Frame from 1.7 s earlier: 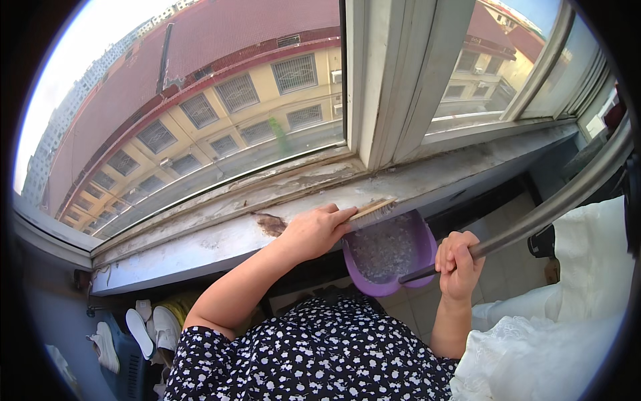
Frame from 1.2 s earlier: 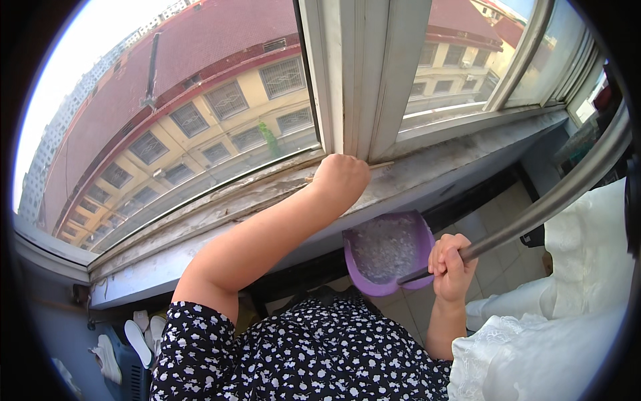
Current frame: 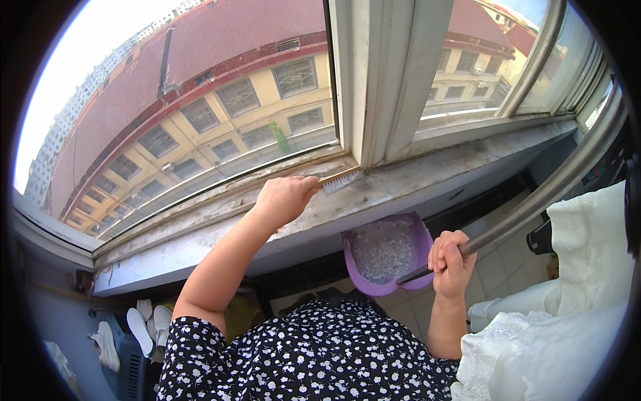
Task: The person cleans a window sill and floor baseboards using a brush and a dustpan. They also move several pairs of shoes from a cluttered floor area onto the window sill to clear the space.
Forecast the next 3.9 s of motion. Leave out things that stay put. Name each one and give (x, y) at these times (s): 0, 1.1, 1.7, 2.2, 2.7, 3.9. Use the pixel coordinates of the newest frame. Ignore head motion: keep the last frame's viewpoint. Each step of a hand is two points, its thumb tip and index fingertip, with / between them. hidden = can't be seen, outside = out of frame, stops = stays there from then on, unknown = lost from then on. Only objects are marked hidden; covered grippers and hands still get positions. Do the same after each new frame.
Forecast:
wooden hand brush: (335, 179) (393, 206) (406, 183) (434, 202) (450, 180) (528, 154)
purple long-handled dustpan: (387, 253) (406, 244) (441, 232) (443, 221) (463, 200) (530, 169)
left hand: (316, 192)/(315, 184) (371, 227)/(379, 204) (389, 205)/(393, 187) (414, 216)/(422, 195) (428, 197)/(438, 178) (518, 163)/(522, 153)
right hand: (450, 241)/(446, 257) (461, 237)/(456, 250) (483, 219)/(482, 234) (479, 203)/(479, 218) (503, 194)/(500, 208) (551, 161)/(550, 170)

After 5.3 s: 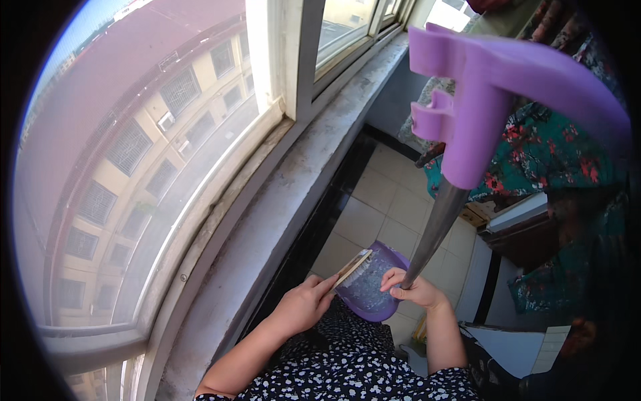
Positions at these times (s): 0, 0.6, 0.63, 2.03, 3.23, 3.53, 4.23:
wooden hand brush: (349, 270) (369, 285) (369, 285) (479, 218) (489, 168) (480, 159) (501, 162)
purple long-handled dustpan: (375, 283) (384, 293) (383, 292) (489, 212) (493, 157) (499, 140) (527, 139)
left hand: (332, 298)/(336, 277) (352, 301)/(358, 287) (352, 301)/(358, 288) (476, 220)/(474, 221) (483, 173)/(484, 168) (479, 165)/(477, 160) (494, 164)/(497, 160)
right hand: (391, 294)/(385, 292) (404, 310)/(404, 308) (404, 311)/(404, 307) (507, 243)/(510, 247) (523, 178)/(526, 178) (530, 156)/(526, 156) (552, 155)/(547, 158)

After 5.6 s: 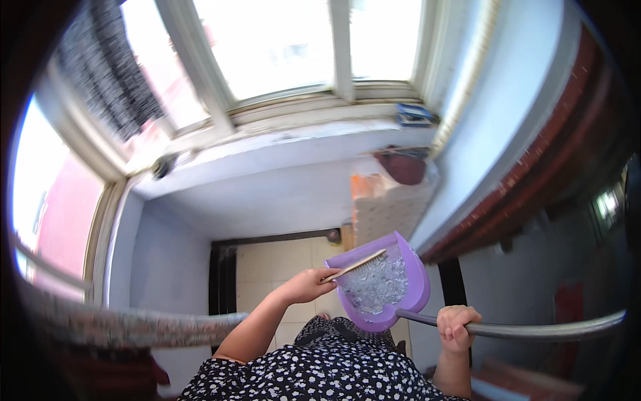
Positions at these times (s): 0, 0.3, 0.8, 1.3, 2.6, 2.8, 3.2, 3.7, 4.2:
wooden hand brush: (354, 267) (393, 267) (507, 293) (549, 301) (581, 249) (581, 241) (576, 216) (570, 207) (571, 211)
purple long-handled dustpan: (381, 282) (450, 289) (522, 321) (550, 297) (596, 235) (595, 229) (596, 210) (585, 209) (580, 204)
left hand: (335, 285)/(338, 272) (372, 285)/(374, 274) (493, 313)/(492, 311) (546, 315)/(544, 318) (579, 262)/(579, 260) (578, 254)/(578, 252) (578, 227)/(575, 227) (572, 214)/(570, 216) (573, 217)/(572, 219)
right hand: (456, 327)/(452, 332) (481, 351)/(475, 360) (535, 345)/(530, 353) (569, 316)/(565, 322) unknown

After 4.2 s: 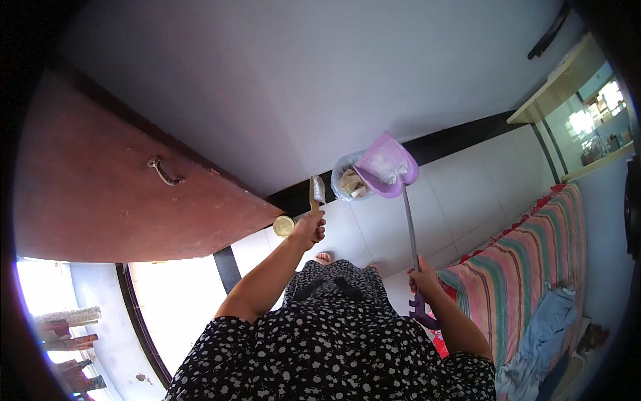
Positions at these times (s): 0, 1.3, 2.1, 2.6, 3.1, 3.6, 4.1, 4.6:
wooden hand brush: (317, 197) (347, 177) (332, 155) (333, 158) (331, 161) (330, 163) (330, 166) (352, 154)
purple long-handled dustpan: (386, 166) (430, 164) (406, 163) (416, 154) (408, 159) (409, 163) (403, 174) (416, 144)
left hand: (323, 212)/(323, 213) (351, 191)/(352, 193) (329, 170)/(331, 170) (330, 173)/(332, 173) (328, 176)/(330, 176) (326, 179)/(329, 179) (327, 182)/(329, 182) (346, 163)/(347, 168)
right hand: (410, 275)/(411, 265) (429, 270)/(438, 253) (387, 268)/(403, 249) (390, 278)/(404, 256) (386, 275)/(401, 254) (389, 276)/(403, 255) (394, 272)/(406, 253) (403, 285)/(419, 270)

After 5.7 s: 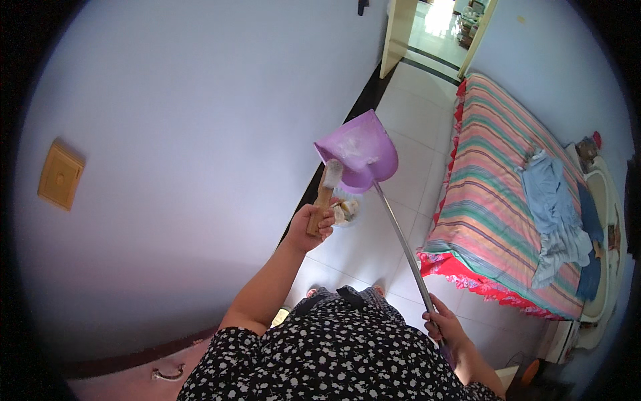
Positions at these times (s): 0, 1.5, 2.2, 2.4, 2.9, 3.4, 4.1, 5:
wooden hand brush: (325, 192) (453, 76) (457, 44) (455, 34) (441, 24) (444, 18) (440, 11) (448, 8)
purple long-handled dustpan: (359, 151) (441, 48) (469, 27) (467, 22) (455, 13) (455, 9) (453, 3) outside
left hand: (319, 207)/(335, 200) (463, 89)/(461, 88) (456, 48)/(455, 49) (454, 38)/(454, 40) (442, 27)/(441, 29) (444, 20)/(443, 21) (441, 13)/(441, 13) (446, 7)/(444, 9)
right hand: (427, 316)/(429, 296) (483, 86)/(480, 86) (512, 58)/(507, 56) (511, 47)/(505, 46) (492, 25)/(488, 28) (480, 16)/(478, 19) (467, 5)/(466, 8) (474, 1)/(472, 3)

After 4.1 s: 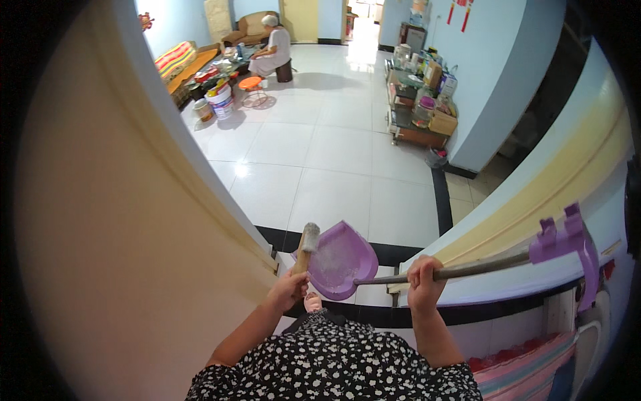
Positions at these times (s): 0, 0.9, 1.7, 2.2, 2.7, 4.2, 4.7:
wooden hand brush: (306, 250) (355, 126) (379, 83) (381, 84) (395, 96) (392, 101) (387, 98)
purple long-handled dustpan: (342, 261) (385, 92) (381, 44) (388, 46) (397, 46) (413, 53) (390, 70)
left hand: (307, 272)/(307, 267) (346, 133)/(344, 134) (373, 88)/(374, 84) (372, 85)/(379, 83) (383, 92)/(393, 93) (384, 94)/(394, 98) (377, 96)/(382, 98)
right hand: (430, 259)/(420, 275) (445, 82)/(439, 94) (426, 30)/(423, 42) (436, 27)/(436, 41) (438, 29)/(438, 43) (442, 48)/(438, 63) (457, 61)/(454, 71)

